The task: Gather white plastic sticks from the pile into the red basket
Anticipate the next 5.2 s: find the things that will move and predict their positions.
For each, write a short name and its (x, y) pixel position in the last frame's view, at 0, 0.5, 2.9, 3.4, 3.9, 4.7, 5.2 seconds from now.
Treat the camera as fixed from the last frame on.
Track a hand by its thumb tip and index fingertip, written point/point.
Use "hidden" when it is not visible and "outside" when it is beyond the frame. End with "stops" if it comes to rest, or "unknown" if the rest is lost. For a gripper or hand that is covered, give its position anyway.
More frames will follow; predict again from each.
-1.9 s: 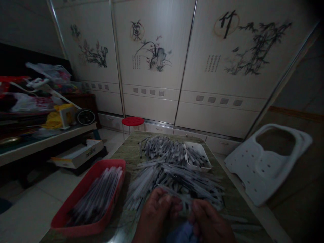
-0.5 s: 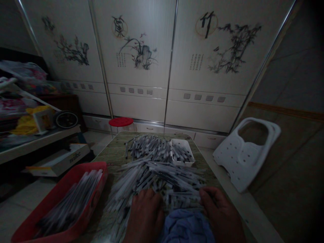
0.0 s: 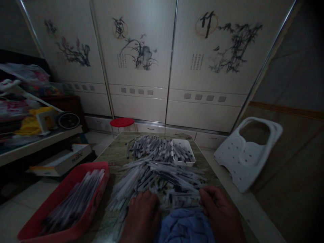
translucent white plastic pen stick: (186, 194) (183, 197) (162, 193) (100, 171) (88, 187) hidden hidden
left hand: (154, 209)/(158, 209) (159, 206)/(157, 211) (165, 204)/(168, 211) (102, 184)/(105, 177) (94, 186)/(94, 180) (134, 193)/(137, 188) (133, 194)/(137, 190)

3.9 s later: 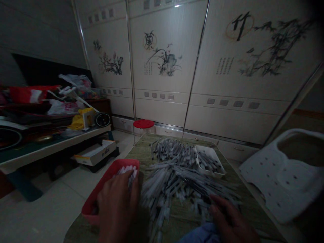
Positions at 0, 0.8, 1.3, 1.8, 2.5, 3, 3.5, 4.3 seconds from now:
translucent white plastic pen stick: hidden hidden hidden hidden hidden hidden (188, 186) (174, 191)
left hand: (136, 180)/(133, 174) (167, 193)/(168, 189) (166, 194)/(168, 191) (170, 196)/(173, 195) (170, 199)/(177, 195) (166, 193)/(169, 196) (178, 192)/(175, 187) (180, 192)/(178, 191)
right hand: (214, 206)/(210, 198) (216, 200)/(213, 197) (212, 199)/(210, 202) (214, 198)/(212, 201) (229, 196)/(226, 203) (229, 197)/(228, 206) (229, 195)/(223, 200) (219, 202)/(219, 213)

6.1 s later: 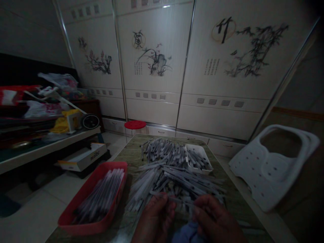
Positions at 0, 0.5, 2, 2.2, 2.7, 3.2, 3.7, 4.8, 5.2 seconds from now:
translucent white plastic pen stick: (166, 197) (172, 201) (153, 194) (157, 195) (164, 199) stops
left hand: (167, 197)/(165, 196) (172, 199)/(170, 201) (154, 192)/(155, 194) (157, 193)/(157, 196) (164, 194)/(162, 198) (164, 194)/(164, 198) (165, 194)/(165, 199) stops
right hand: (192, 208)/(192, 211) (188, 209)/(192, 217) (188, 205)/(187, 209) (182, 204)/(180, 204) (178, 210)/(178, 212) (178, 211)/(178, 214) (178, 210)/(177, 212) (178, 203)/(179, 218) (178, 203)/(180, 214)

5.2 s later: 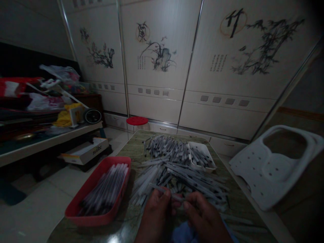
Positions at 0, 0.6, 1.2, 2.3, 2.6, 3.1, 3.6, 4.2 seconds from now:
translucent white plastic pen stick: (170, 194) (172, 195) (179, 198) (183, 198) (183, 199) (186, 200) (211, 199) (216, 199)
left hand: (171, 190)/(172, 196) (174, 191)/(174, 197) (177, 193)/(179, 199) (184, 196)/(183, 200) (186, 200)/(183, 200) (192, 204)/(188, 203) (171, 192)/(172, 192) (182, 204)/(186, 208)
right hand: (184, 199)/(185, 210) (188, 202)/(188, 213) (194, 202)/(194, 224) (199, 204)/(198, 223) (203, 203)/(201, 223) (204, 201)/(202, 222) (229, 198)/(229, 209) (235, 199)/(235, 211)

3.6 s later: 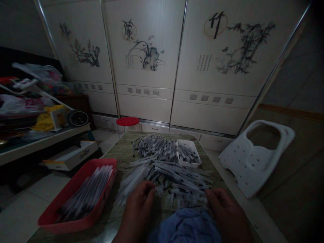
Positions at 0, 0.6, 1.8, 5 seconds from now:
translucent white plastic pen stick: (191, 193) (196, 192) (184, 195) (88, 175)
left hand: (154, 190)/(156, 190) (166, 201)/(170, 204) (158, 186)/(158, 183) (84, 184)/(86, 183)
right hand: (206, 190)/(207, 201) (211, 190)/(212, 202) (200, 198)/(200, 210) (183, 193)/(183, 186)

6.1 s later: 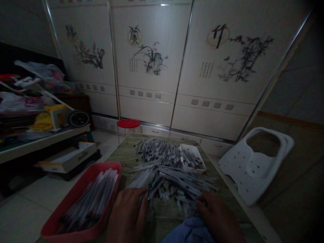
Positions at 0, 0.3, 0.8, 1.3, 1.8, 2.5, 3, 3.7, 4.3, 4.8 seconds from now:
translucent white plastic pen stick: hidden hidden hidden hidden hidden (154, 184) (155, 187) (174, 200) (158, 197) (148, 195)
left hand: (147, 200)/(148, 194) (154, 201)/(156, 197) (169, 208)/(174, 201) (177, 210)/(184, 194) (176, 210)/(183, 203) (162, 191)/(161, 187) (165, 192)/(163, 190) (185, 205)/(180, 205) (170, 201)/(164, 198) (159, 199)/(155, 195)
right hand: (201, 201)/(200, 206) (200, 201)/(198, 207) (219, 197)/(217, 203) (213, 201)/(213, 208) (214, 198)/(211, 204) (209, 218)/(210, 228) (206, 214)/(208, 224) (197, 214)/(193, 220) (197, 206)/(194, 211) (187, 203)/(183, 207)

